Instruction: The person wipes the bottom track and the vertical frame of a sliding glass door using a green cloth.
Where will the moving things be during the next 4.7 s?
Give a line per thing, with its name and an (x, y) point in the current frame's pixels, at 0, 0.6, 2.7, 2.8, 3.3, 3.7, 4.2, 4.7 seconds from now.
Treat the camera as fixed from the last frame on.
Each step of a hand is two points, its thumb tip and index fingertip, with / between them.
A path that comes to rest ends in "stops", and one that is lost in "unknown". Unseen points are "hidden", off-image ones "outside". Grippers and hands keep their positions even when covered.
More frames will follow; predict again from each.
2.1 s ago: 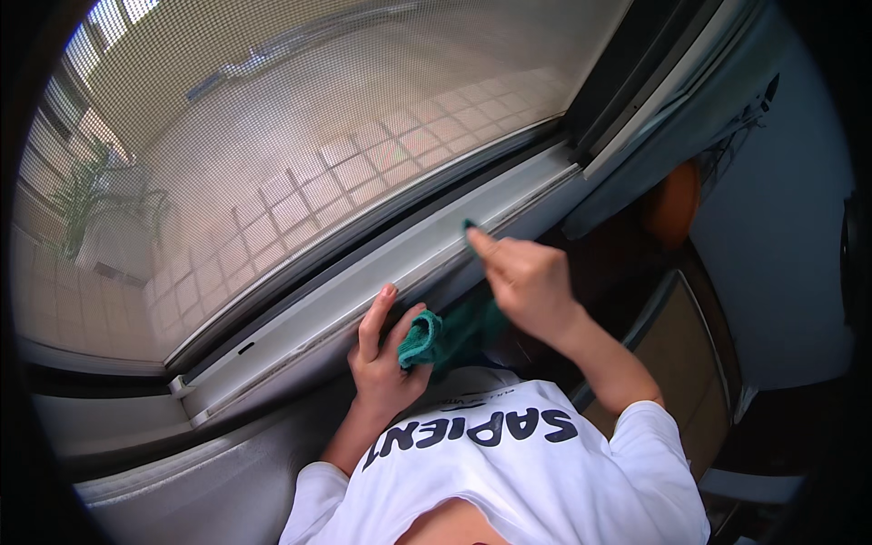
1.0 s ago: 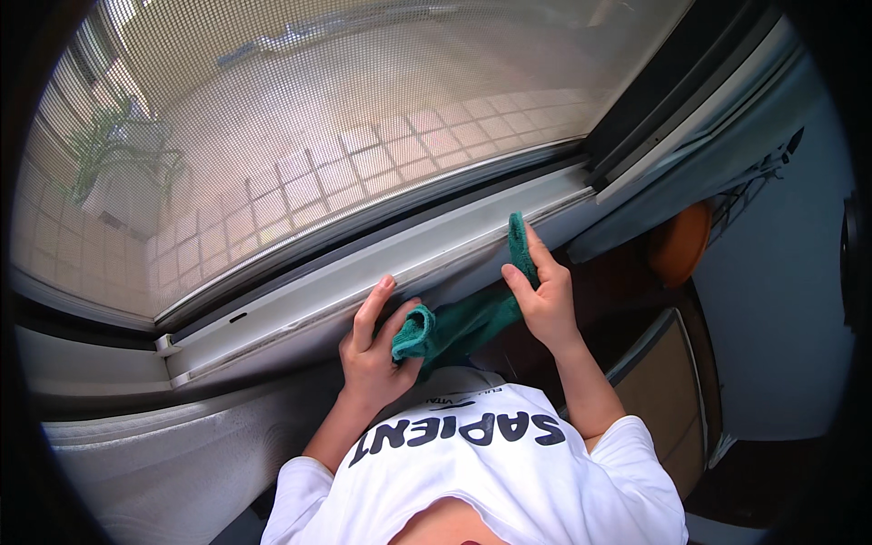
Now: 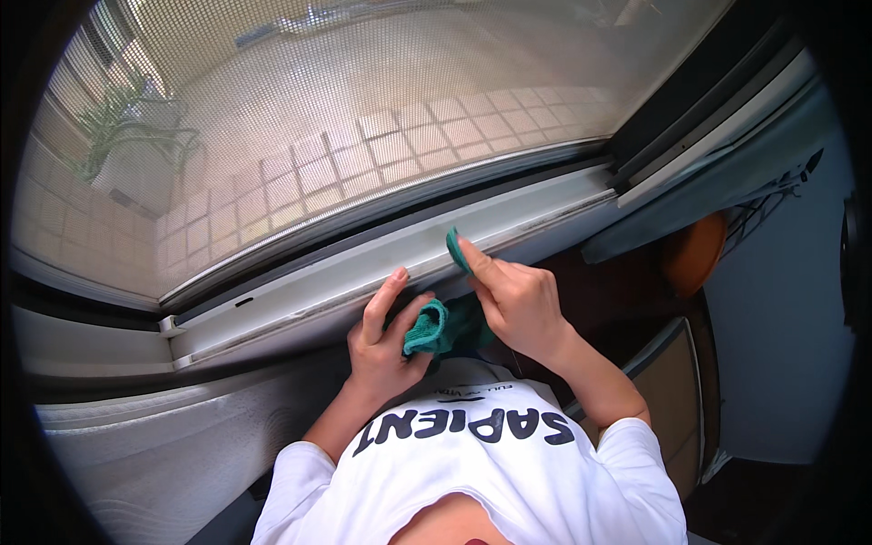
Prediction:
green cloth: (444, 326) (453, 338) (473, 336) (473, 336) (471, 335) (474, 326) (472, 321) (421, 347)
left hand: (416, 337)/(431, 298) (417, 337)/(432, 298) (417, 337)/(434, 298) (417, 338)/(434, 299) (416, 340)/(434, 298) (420, 338)/(435, 300) (424, 339)/(438, 300) (415, 344)/(413, 318)
right hand: (470, 279)/(461, 228) (489, 349)/(487, 277) (534, 258)/(483, 233) (535, 257)/(483, 234) (531, 253)/(484, 236) (505, 271)/(500, 225) (509, 269)/(497, 222) (458, 290)/(445, 240)

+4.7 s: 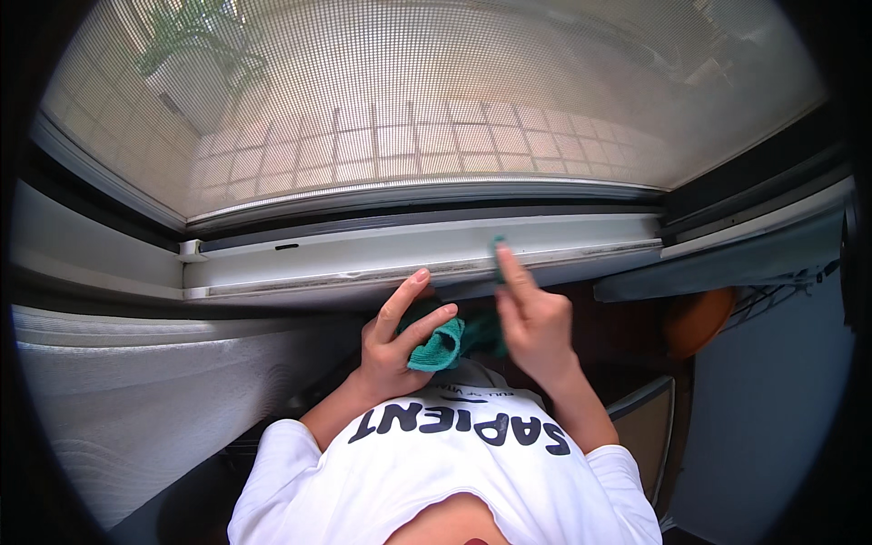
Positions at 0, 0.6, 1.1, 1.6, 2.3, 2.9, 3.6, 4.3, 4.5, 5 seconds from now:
green cloth: (452, 341) (445, 330) (482, 342) (474, 330) (455, 316) (452, 314) (454, 312) (463, 309) (461, 307) (470, 306)
left hand: (444, 336)/(455, 310) (423, 330)/(435, 300) (428, 320)/(427, 294) (421, 329)/(428, 301) (409, 329)/(417, 299) (414, 325)/(416, 297) (412, 326)/(418, 298) (419, 325)/(423, 295) stops
right hand: (500, 294)/(505, 243) (465, 303)/(466, 249) (521, 287)/(465, 252) (540, 281)/(498, 240) (505, 292)/(473, 266) (510, 286)/(469, 261) (497, 280)/(448, 261) (527, 274)/(475, 265) (523, 269)/(471, 265) (519, 263)/(467, 264)

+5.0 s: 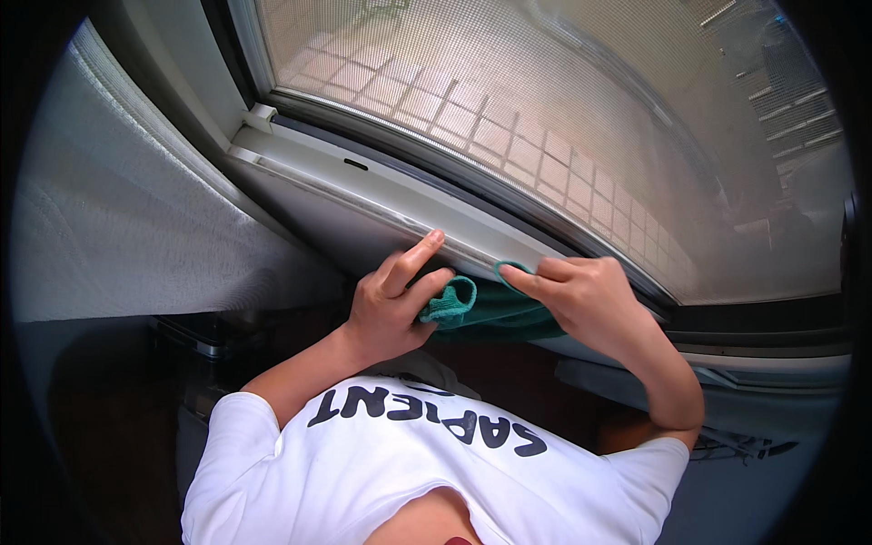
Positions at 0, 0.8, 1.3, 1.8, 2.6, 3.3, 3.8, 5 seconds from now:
green cloth: (484, 308) (479, 306) (485, 307) (480, 306) (473, 305) (458, 303) (457, 302) (449, 316)
left hand: (427, 305)/(449, 277) (425, 302)/(443, 276) (425, 307)/(445, 277) (428, 303)/(445, 278) (418, 309)/(439, 283) (409, 303)/(426, 278) (406, 305)/(421, 279) (390, 290)/(419, 277)
right hand: (543, 294)/(504, 269) (522, 281)/(482, 259) (544, 290)/(504, 268) (520, 281)/(475, 254) (508, 270)/(459, 244) (498, 261)/(445, 233) (515, 271)/(469, 247) (528, 302)/(535, 263)

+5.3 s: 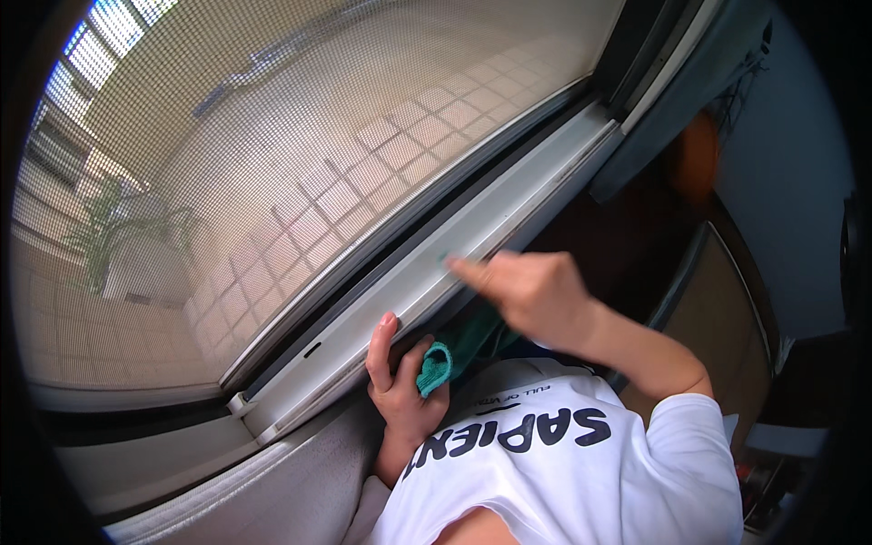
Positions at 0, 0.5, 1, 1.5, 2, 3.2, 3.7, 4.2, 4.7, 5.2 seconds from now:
green cloth: (459, 346) (480, 337) (473, 342) (500, 333) (472, 346) (528, 325) (572, 299) (578, 296) (561, 296) (542, 305)
left hand: (432, 364)/(430, 343) (434, 364)/(427, 346) (434, 357)/(433, 342) (432, 359)/(439, 340) (435, 355)/(439, 340) (486, 343)/(484, 319) (580, 279)/(578, 272) (571, 271)/(571, 271) (558, 268)/(562, 270) (540, 283)/(515, 255)
right hand: (492, 285)/(453, 256) (511, 249)/(493, 210) (505, 268)/(484, 230) (533, 242)/(515, 205) (494, 285)/(462, 252) (583, 236)/(561, 231) (594, 268)/(574, 261) (616, 247)/(598, 252) (591, 272)/(578, 276) (557, 301)/(555, 275)

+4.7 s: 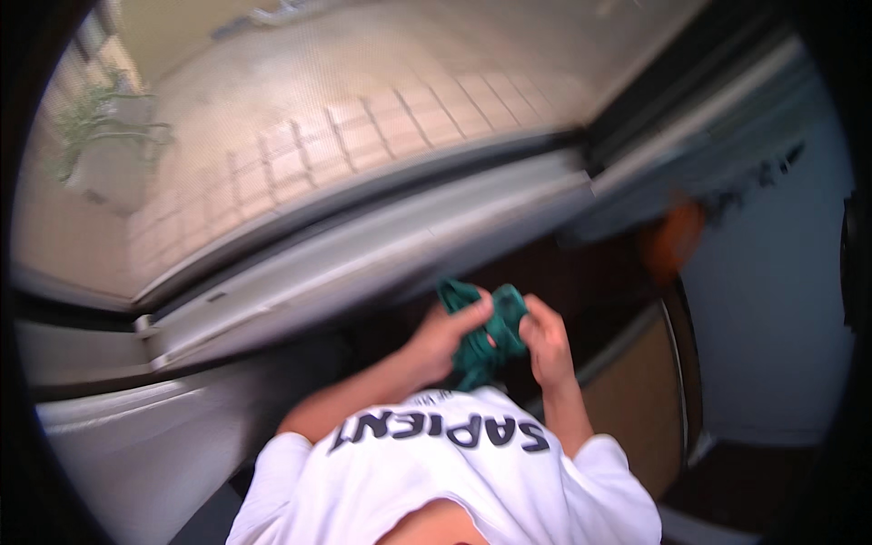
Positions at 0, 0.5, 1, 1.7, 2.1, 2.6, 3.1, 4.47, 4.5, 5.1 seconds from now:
green cloth: (484, 332) (460, 334) (435, 327) (388, 341) (419, 319) (361, 352) (253, 392) (247, 383) (246, 381) (233, 386)
left hand: (489, 304)/(494, 308) (463, 310)/(448, 275) (448, 358)/(396, 303) (396, 356)/(333, 302) (377, 358)/(318, 311) (371, 372)/(316, 340) (238, 392)/(169, 405) (249, 388)/(180, 363) (242, 385)/(173, 359) (225, 389)/(165, 346)
right hand: (521, 319)/(508, 319) (476, 335)/(484, 310) (444, 320)/(453, 286) (428, 257)/(401, 253) (584, 120)/(576, 96) (317, 271)/(285, 269) (193, 331)/(179, 328) (210, 329)/(198, 331) (209, 329)/(197, 332) (189, 340)/(178, 342)

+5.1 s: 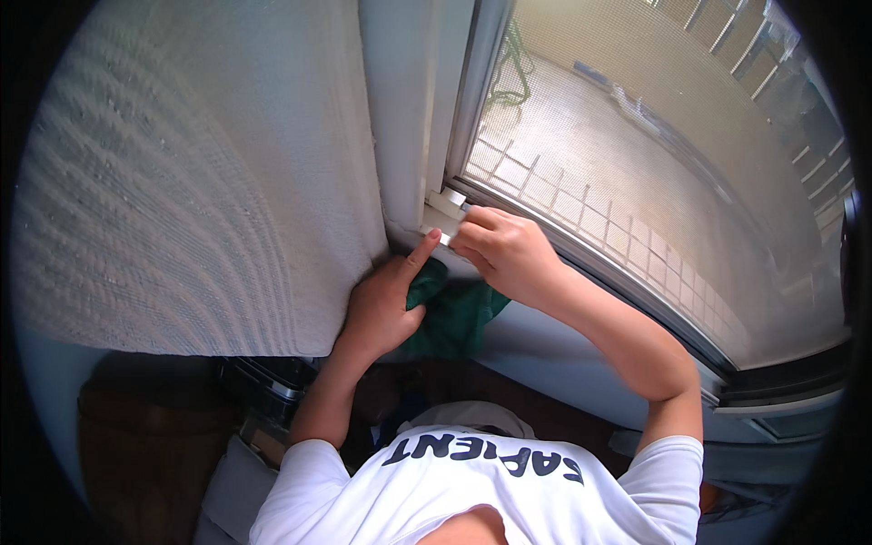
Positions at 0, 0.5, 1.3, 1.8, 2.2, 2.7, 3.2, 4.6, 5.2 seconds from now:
green cloth: (452, 311) (456, 310) (463, 310) (457, 309) (460, 310) (459, 311) (462, 312) (502, 331) (504, 349)
left hand: (418, 300)/(438, 230) (422, 304)/(439, 231) (425, 302)/(439, 230) (427, 306)/(438, 231) (426, 304)/(437, 228) (428, 304)/(437, 229) (430, 304)/(438, 230) (447, 314)/(468, 246) (446, 319)/(457, 246)
right hand: (462, 250)/(459, 243) (488, 260)/(473, 254) (484, 261)/(469, 253) (469, 254)/(458, 249) (488, 270)/(469, 267) (492, 267)/(470, 254) (487, 266)/(468, 255) (560, 311)/(541, 298) (591, 353)/(587, 324)

